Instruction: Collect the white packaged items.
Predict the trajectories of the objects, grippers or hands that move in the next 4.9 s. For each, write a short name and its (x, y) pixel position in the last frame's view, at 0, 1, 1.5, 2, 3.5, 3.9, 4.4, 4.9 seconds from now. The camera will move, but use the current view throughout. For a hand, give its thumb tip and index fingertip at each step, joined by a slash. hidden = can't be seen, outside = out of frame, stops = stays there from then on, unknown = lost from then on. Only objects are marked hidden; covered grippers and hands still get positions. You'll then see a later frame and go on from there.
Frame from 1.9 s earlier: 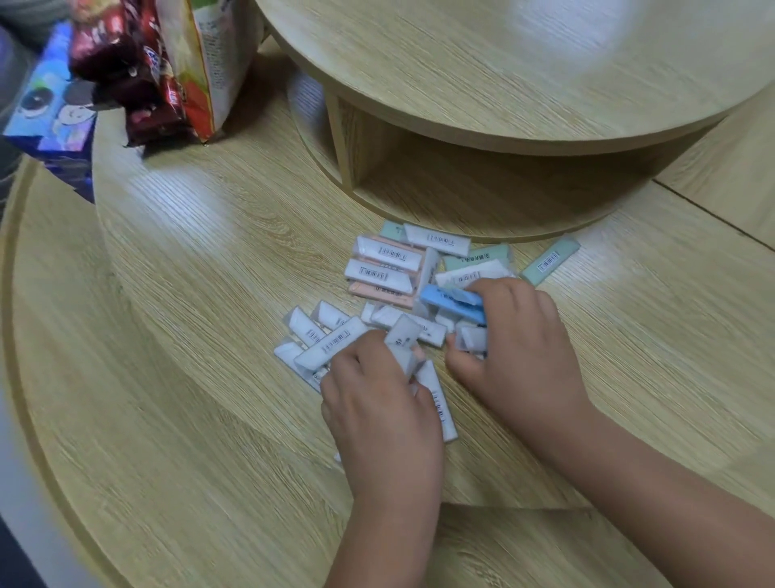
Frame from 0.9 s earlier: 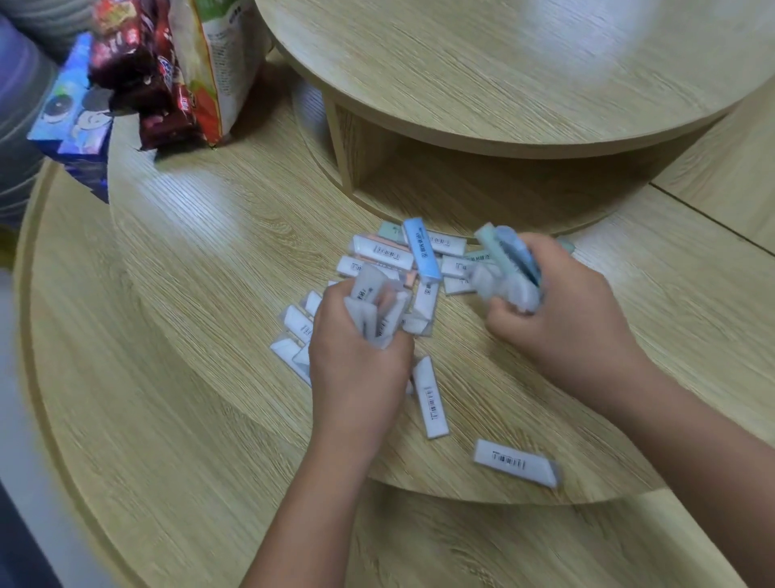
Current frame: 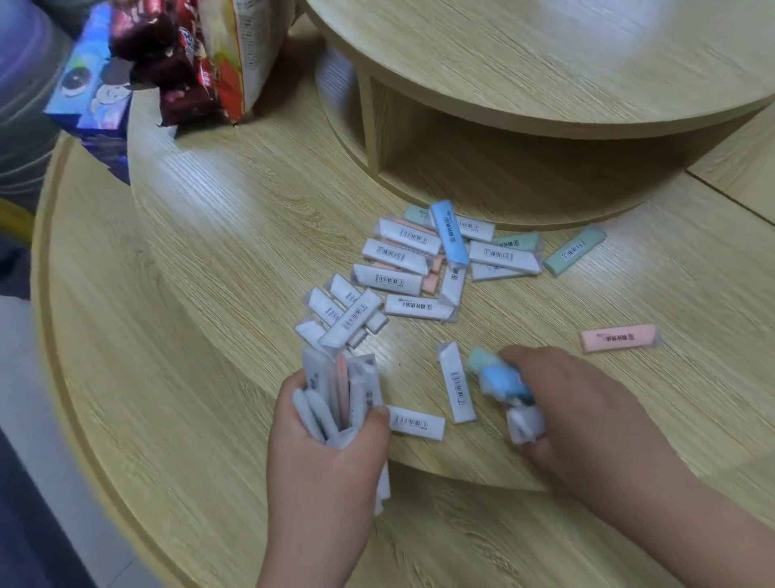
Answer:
bunch of mostly white packaged erasers: (340, 398) (319, 396) (312, 402) (352, 362) (463, 356) outside hidden outside
bunch of white, blue and green packaged erasers: (506, 394) (427, 343) (430, 336) (405, 336) (525, 352) outside hidden hidden
left hand: (380, 400)/(359, 376) (358, 400)/(341, 374) (338, 419)/(313, 377) (376, 370)/(344, 345) (505, 385)/(484, 353) outside unknown
right hand: (512, 431)/(498, 370) (418, 379)/(439, 323) (464, 388)/(457, 341) (388, 357)/(406, 345) (510, 376)/(501, 356) outside unknown

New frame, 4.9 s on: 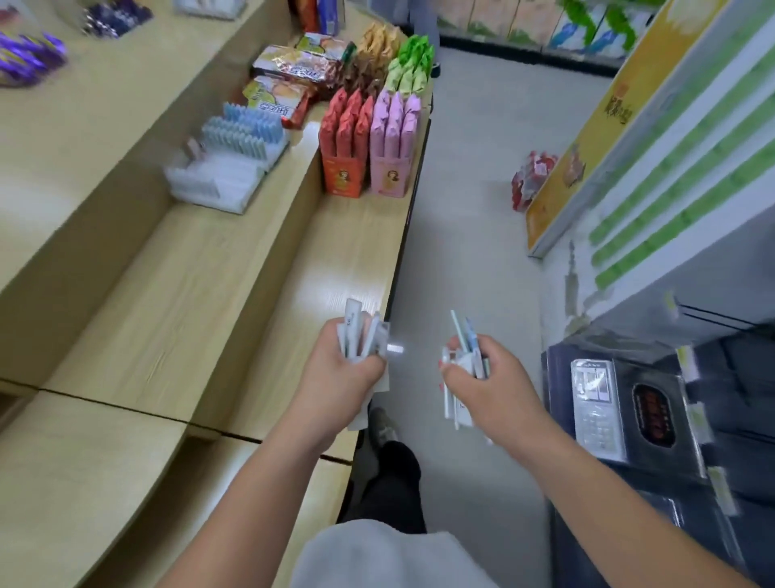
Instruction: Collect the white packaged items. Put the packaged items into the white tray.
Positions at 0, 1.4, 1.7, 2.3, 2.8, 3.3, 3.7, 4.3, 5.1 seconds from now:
bunch of mostly white packaged erasers: (362, 336) (147, 255) (149, 250) hidden hidden hidden hidden hidden hidden
bunch of white, blue and green packaged erasers: (465, 364) (157, 237) (166, 225) hidden hidden hidden hidden hidden hidden
white packaged eraser: hidden hidden hidden (178, 267) (158, 279) (170, 187) (217, 193) (224, 186) (234, 194)
white packaged eraser: hidden hidden hidden (182, 254) (183, 257) (183, 130) (214, 159) (221, 180) (228, 192)
pink packaged eraser: hidden hidden (136, 264) (125, 275) stops
blue packaged eraser: hidden (153, 233) (163, 218) hidden hidden (186, 211) stops
left hand: (376, 354)/(374, 335) (168, 253)/(141, 258) (168, 235)/(118, 259) (170, 256)/(160, 264) (159, 270)/(151, 265) (169, 179)/(145, 171) (214, 177)/(210, 176) (219, 176)/(211, 169) (217, 200)/(212, 201)
right hand: (445, 359)/(446, 357) (170, 242)/(162, 231) (170, 236)/(158, 212) (191, 252)/(168, 248) (191, 259)/(180, 256) (190, 142)/(189, 145) (222, 167)/(218, 166) (222, 180)/(221, 185) (222, 172)/(224, 178)

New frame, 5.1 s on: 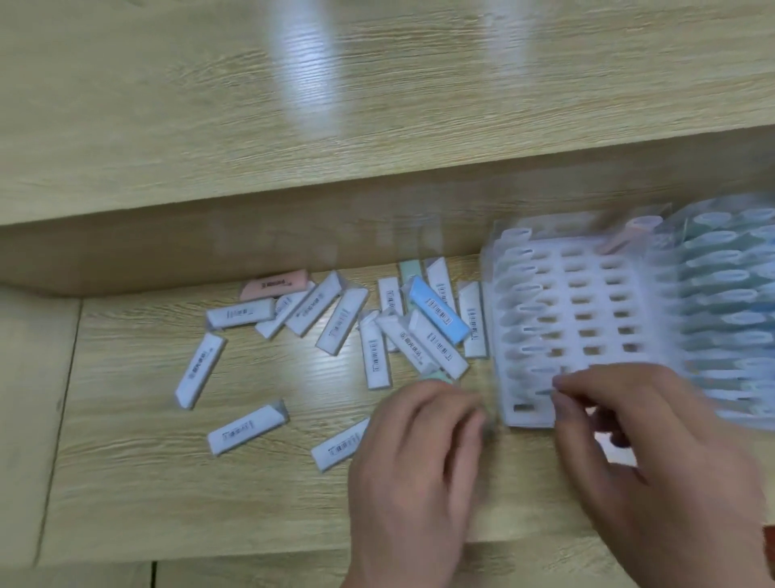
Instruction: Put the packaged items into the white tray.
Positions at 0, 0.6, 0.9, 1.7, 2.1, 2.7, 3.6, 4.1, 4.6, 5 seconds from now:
white packaged eraser: (247, 428) (281, 419) (477, 424) (533, 404) (529, 412) (528, 406) (523, 409) (523, 409) (523, 409) hidden
white packaged eraser: (341, 445) (366, 439) (581, 450) (575, 233) (555, 236) stops
white packaged eraser: (375, 350) (375, 350) (375, 350) (375, 350) (375, 350) (375, 350) (293, 371) (476, 311) (550, 256) (561, 261)
white packaged eraser: (437, 343) (437, 343) (437, 343) (437, 343) (437, 343) (437, 343) (359, 350) (665, 252) (572, 236) (570, 237)
left hand: (472, 411)/(467, 393) (280, 432)/(284, 419) (471, 434)/(484, 420) (530, 410)/(529, 400) (509, 415)/(516, 401) (515, 416)/(509, 397) (297, 379)/(283, 366) (491, 332)/(512, 322) (555, 260)/(551, 243) (564, 261)/(561, 244)
right hand: (571, 388)/(558, 385) (372, 457)/(379, 444) (590, 460)/(573, 435) (586, 238)/(571, 216) (567, 243)/(575, 224) (535, 297)/(512, 277) (336, 361)/(358, 342) (660, 266)/(678, 272) (589, 246)/(580, 238) (590, 241)/(581, 242)

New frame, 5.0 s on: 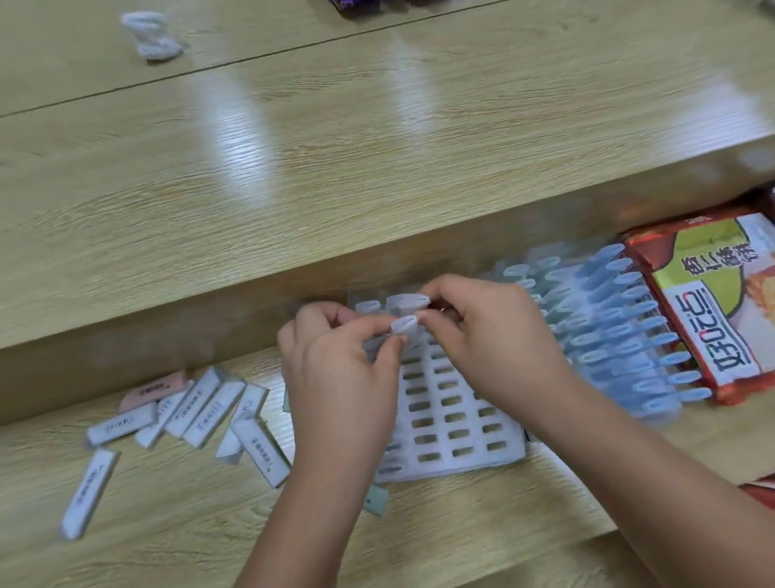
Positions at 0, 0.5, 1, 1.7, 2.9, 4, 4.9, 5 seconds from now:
white packaged eraser: (260, 451) (260, 451) (240, 443) (374, 322) (417, 346) hidden (411, 348) (411, 348)
white packaged eraser: (242, 422) (242, 422) (236, 413) (216, 385) (412, 362) hidden hidden hidden
white packaged eraser: (214, 411) (214, 411) (214, 411) (214, 411) (214, 411) (220, 435) (456, 360) (446, 360)
white packaged eraser: (194, 401) (194, 401) (194, 401) (194, 401) (194, 401) (174, 411) (417, 365) (424, 376)
left hand: (402, 326)/(399, 311) (395, 347)/(393, 336) (221, 444)/(217, 425) (225, 386)/(194, 367) (402, 378)/(405, 369) (166, 431)/(166, 418) (426, 387)/(421, 382) (424, 395)/(425, 378)
right hand: (419, 306)/(416, 306) (429, 318)/(426, 316) (230, 487)/(261, 461) (358, 359)/(359, 372) (433, 349)/(441, 361) (192, 432)/(204, 415) (451, 378)/(450, 353) (441, 377)/(440, 352)

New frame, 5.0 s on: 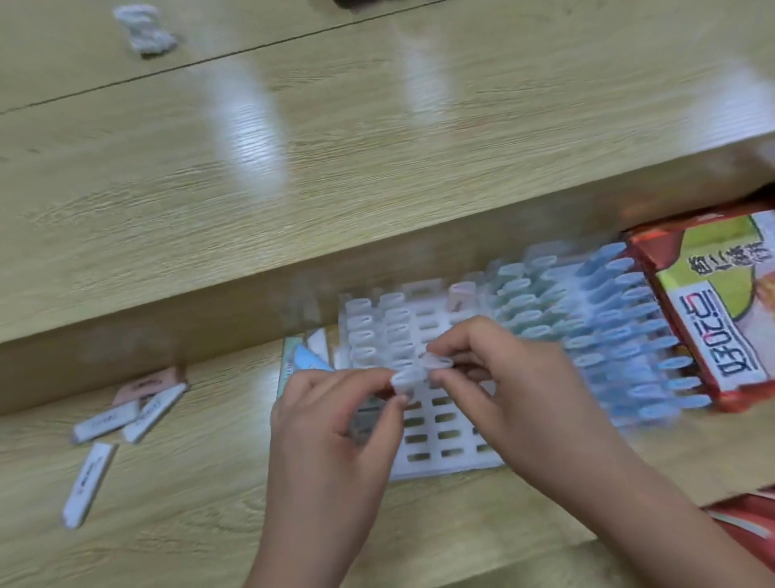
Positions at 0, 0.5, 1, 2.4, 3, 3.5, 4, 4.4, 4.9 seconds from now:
white packaged eraser: (434, 361) (396, 366) (409, 378) hidden hidden hidden hidden hidden hidden
white packaged eraser: (408, 378) (414, 395) (404, 399) hidden hidden hidden hidden hidden hidden
white packaged eraser: (155, 411) (155, 411) (155, 411) (141, 453) (472, 401) (459, 408) (404, 415) hidden hidden
white packaged eraser: (88, 484) (88, 484) (88, 484) (119, 464) (382, 440) (405, 438) (400, 435) hidden hidden
blue packaged eraser: (310, 359) (310, 359) (310, 359) (310, 359) (310, 359) (310, 359) (310, 359) (310, 359) (251, 387)
green packaged eraser: (289, 365) (289, 365) (289, 365) (289, 365) (289, 365) (289, 365) (289, 365) (289, 365) (247, 368)
white packaged eraser: (316, 360) (316, 360) (316, 360) (316, 360) (316, 360) (316, 360) (316, 360) (316, 360) (273, 359)
white packaged eraser: (331, 385) (331, 385) (331, 385) (331, 385) (331, 385) (331, 385) (331, 385) (331, 385) (315, 364)
left hand: (408, 397)/(410, 379) (410, 414)/(417, 401) (408, 408)/(414, 397) (95, 490)/(104, 464) (368, 463)/(375, 427) (400, 447)/(400, 440) (408, 458)/(416, 435) (249, 446)/(247, 411) (175, 445)/(147, 396)
right hand: (427, 378)/(426, 354) (443, 394)/(402, 363) (430, 402)/(422, 398) (158, 441)/(186, 445) (478, 411)/(476, 408) (482, 424)/(484, 400) (443, 440)/(409, 415) (321, 437)/(298, 371) (224, 435)/(256, 379)

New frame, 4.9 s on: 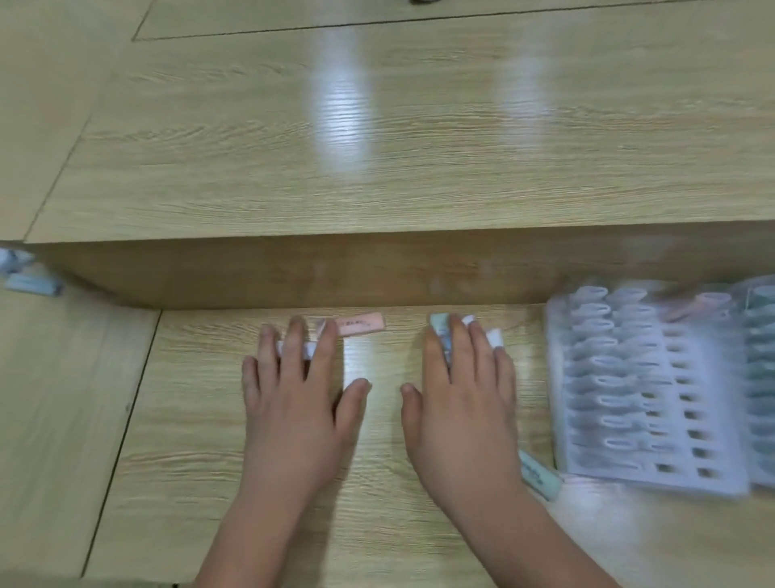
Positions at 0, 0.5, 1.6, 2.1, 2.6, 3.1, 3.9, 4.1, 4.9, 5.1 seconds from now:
white packaged eraser: (303, 350) hidden (271, 406) stops
pink packaged eraser: (352, 325) (338, 362) outside (744, 308) (720, 311) (716, 312) (710, 314) stops
green packaged eraser: (536, 474) hidden outside outside outside outside outside outside hidden hidden
blue packaged eraser: (446, 344) (415, 375) (415, 375) (415, 375) (415, 375) (415, 375) (415, 375) (415, 375) (410, 363) (445, 359)
green packaged eraser: (438, 325) (382, 373) (382, 373) (382, 373) (382, 373) (382, 373) (382, 373) (382, 373) (378, 366) (382, 366)
white packaged eraser: (467, 323) (410, 363) stops
white packaged eraser: (494, 339) (437, 375) stops
left hand: (359, 379)/(329, 327) (320, 389)/(313, 364) (727, 365)/(758, 328) (727, 295)/(742, 290) (692, 317)/(712, 321) (756, 350)/(749, 328) outside outside (391, 379)/(370, 366) (375, 380)/(370, 381)
right hand: (413, 383)/(436, 339) (461, 442)/(482, 393) outside outside outside outside outside outside (415, 392)/(423, 376) (436, 372)/(435, 357)

